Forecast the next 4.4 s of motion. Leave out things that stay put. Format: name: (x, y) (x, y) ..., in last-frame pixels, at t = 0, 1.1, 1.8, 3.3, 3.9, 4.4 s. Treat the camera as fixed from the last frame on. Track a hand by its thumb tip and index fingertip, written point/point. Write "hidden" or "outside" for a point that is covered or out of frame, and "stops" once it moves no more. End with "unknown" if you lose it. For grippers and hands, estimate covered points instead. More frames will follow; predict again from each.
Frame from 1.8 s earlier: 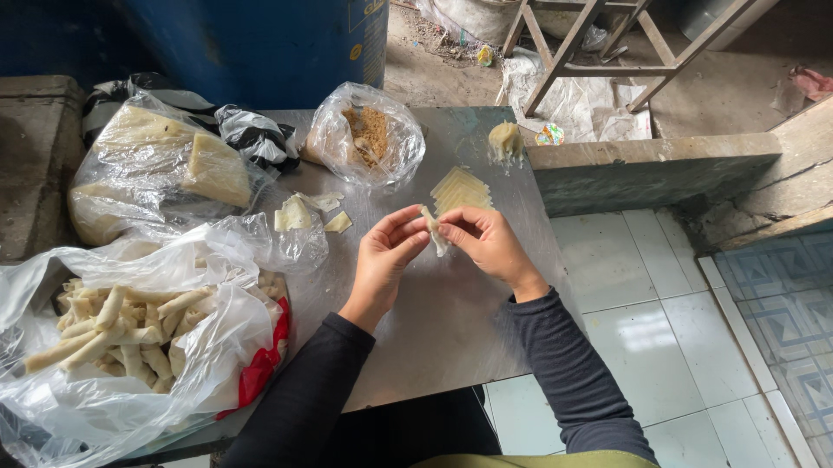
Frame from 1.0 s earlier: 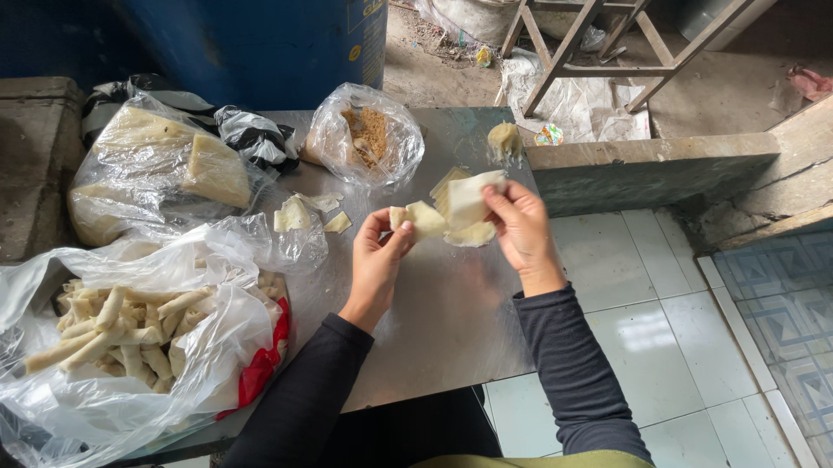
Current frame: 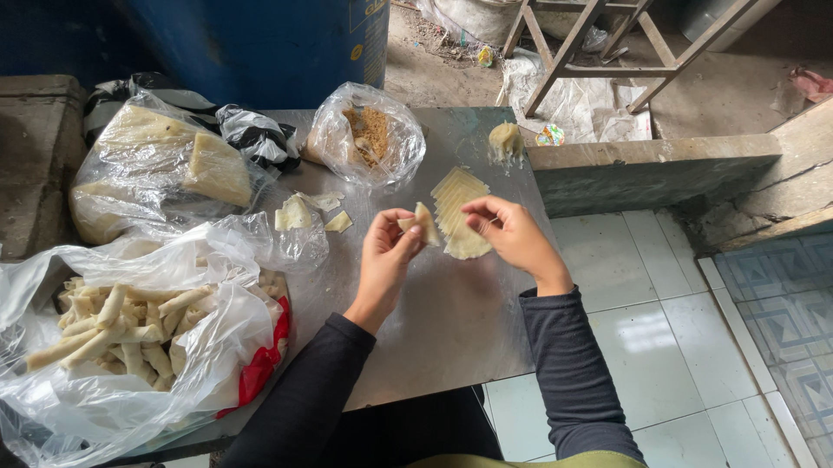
thin square pastry wrapper: (422, 224) (473, 244) (479, 240) stops
left hand: (416, 228)/(412, 218) (460, 250)/(448, 239) (459, 249)/(444, 239) (467, 238)/(440, 194) (463, 238)/(436, 199) (473, 243)/(438, 198)
right hand: (465, 224)/(462, 214) (478, 230)/(490, 227) (546, 173)/(530, 149) (519, 180)/(496, 182) (506, 244)/(468, 223) (536, 231)/(475, 214)

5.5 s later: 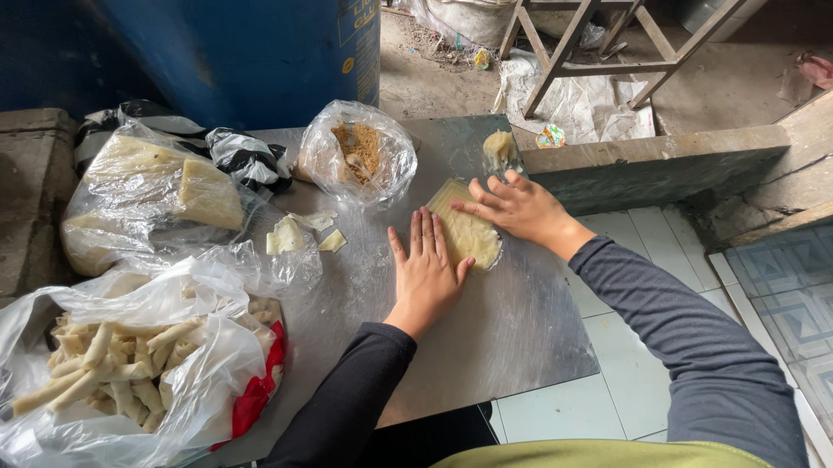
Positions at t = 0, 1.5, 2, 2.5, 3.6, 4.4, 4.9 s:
left hand: (471, 258)/(432, 215) (470, 257)/(432, 216) (470, 256)/(431, 214) (470, 256)/(431, 214) (471, 256)/(432, 215) (477, 260)/(433, 213) (454, 273)/(445, 252)
right hand: (489, 203)/(449, 199) (488, 178)/(448, 174) (501, 180)/(466, 164) (542, 178)/(503, 149) (480, 204)/(447, 198) (507, 197)/(467, 184) (506, 255)/(472, 249)

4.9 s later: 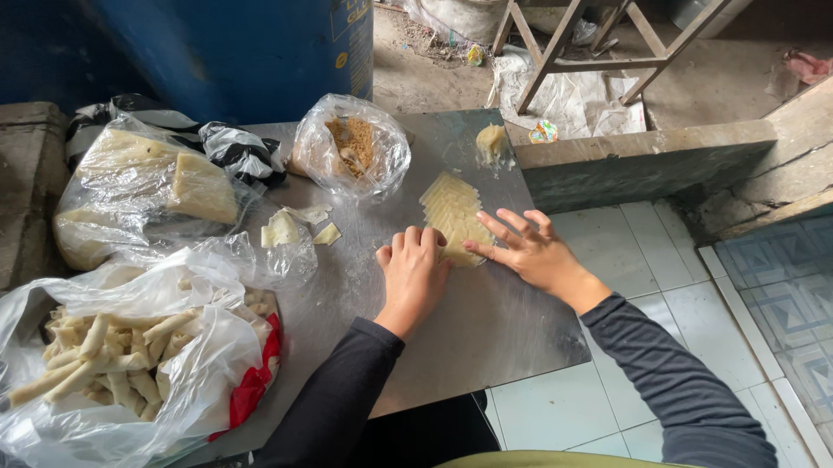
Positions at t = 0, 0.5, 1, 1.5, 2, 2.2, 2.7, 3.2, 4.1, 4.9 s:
thin square pastry wrapper: (465, 250) (465, 250) (466, 245) (484, 224) (441, 231) (404, 225) (385, 264) stops
small white plastic spoon: hidden hidden hidden hidden hidden hidden hidden hidden (351, 128) (366, 142)
left hand: (448, 264)/(440, 243) (443, 262)/(438, 260) (448, 251)/(446, 233) (442, 258)/(450, 254) (360, 246)/(361, 241) (347, 256)/(347, 252) (355, 277)/(343, 269) (360, 280)/(348, 279) (360, 273)/(353, 272) (360, 272)/(351, 258)
right hand: (500, 246)/(466, 241) (493, 263)/(489, 246) (474, 239)/(470, 236) (499, 211)/(497, 208) (456, 213)/(452, 209) (414, 236)/(413, 232) (434, 264)/(407, 246) (424, 196)/(412, 183) (346, 112)/(344, 110) (375, 123)/(370, 125)

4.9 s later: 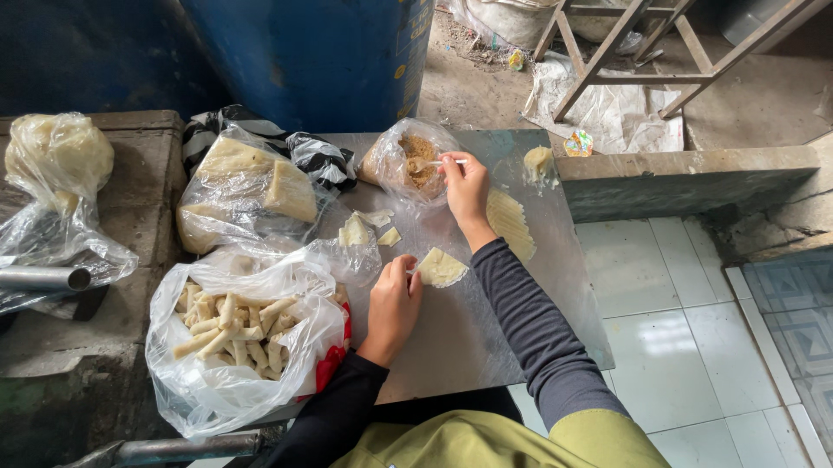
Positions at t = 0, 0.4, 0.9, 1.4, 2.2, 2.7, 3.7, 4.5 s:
small white plastic spoon: (435, 162) (458, 185) (460, 267) (459, 276) (421, 177) (421, 177) (421, 177) hidden
left hand: (418, 273)/(411, 261) (416, 274)/(409, 260) (417, 273)/(410, 259) (416, 272)/(411, 259) (426, 274)/(422, 262) (432, 276)/(429, 266) (429, 282)/(429, 276) (435, 273)/(428, 278)
right hand: (442, 146)/(437, 146) (490, 181)/(483, 179) (482, 269)/(473, 264) (490, 286)/(480, 280) (446, 196)/(432, 161) (461, 278)/(466, 271) (445, 290)/(438, 275) (441, 268)/(438, 266)

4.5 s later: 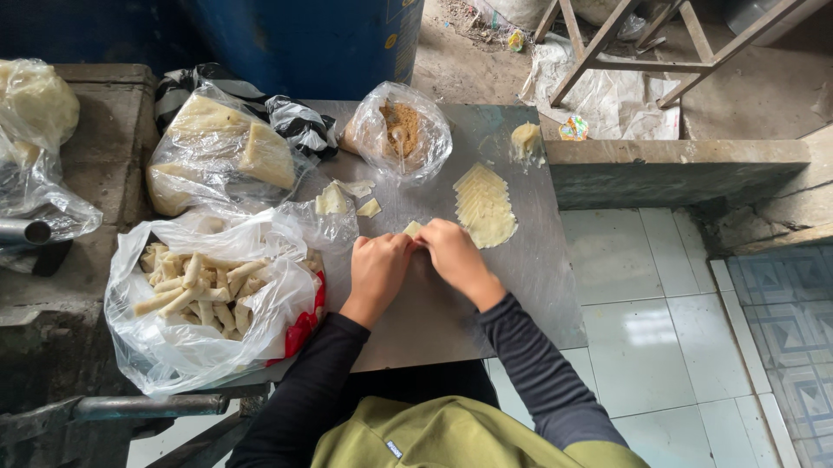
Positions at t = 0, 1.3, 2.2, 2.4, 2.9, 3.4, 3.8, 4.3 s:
thin square pastry wrapper: (414, 233) (414, 234) (414, 225) (412, 211) (411, 213) hidden hidden hidden
left hand: (414, 244)/(406, 249) (410, 246)/(408, 240) (407, 222)/(399, 217) (404, 199)/(391, 188) (418, 214)/(405, 210) (238, 309)/(215, 306) (377, 283)/(379, 269) (458, 235)/(461, 232)
right hand: (420, 241)/(417, 238) (423, 242)/(428, 234) (419, 218)/(427, 217) (411, 198)/(424, 193) (481, 222)/(487, 217) (501, 245)/(508, 239) (473, 248)/(477, 243) (484, 241)/(481, 235)

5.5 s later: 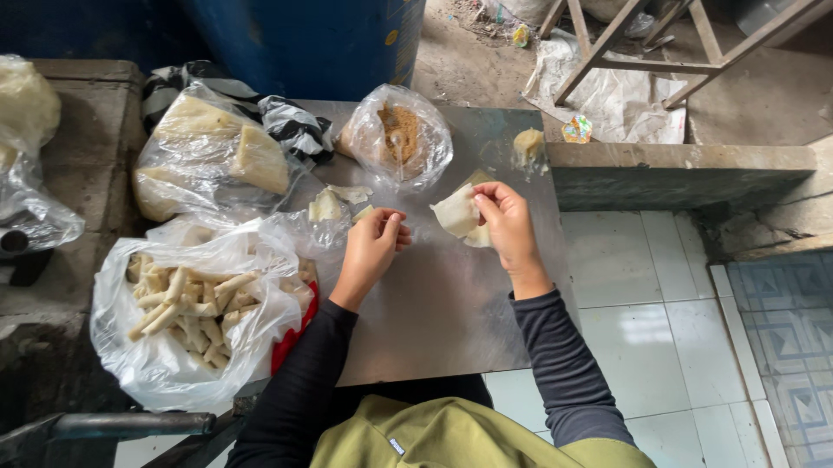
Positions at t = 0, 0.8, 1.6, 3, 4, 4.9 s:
thin square pastry wrapper: (456, 211) (420, 248) (420, 248) (418, 248) (422, 249) (414, 244)
small white plastic spoon: hidden hidden (419, 143) (435, 254) (400, 151) hidden
left hand: (397, 215)/(403, 218) (393, 253)/(388, 242) (395, 251)/(392, 242) (394, 250)/(387, 239) (405, 254)/(402, 242) (412, 272)/(408, 260)
right hand: (476, 194)/(470, 190) (411, 177)/(405, 163) (432, 128)/(430, 130) (467, 255)/(459, 250) (418, 178)/(431, 141) (421, 264)/(425, 244)

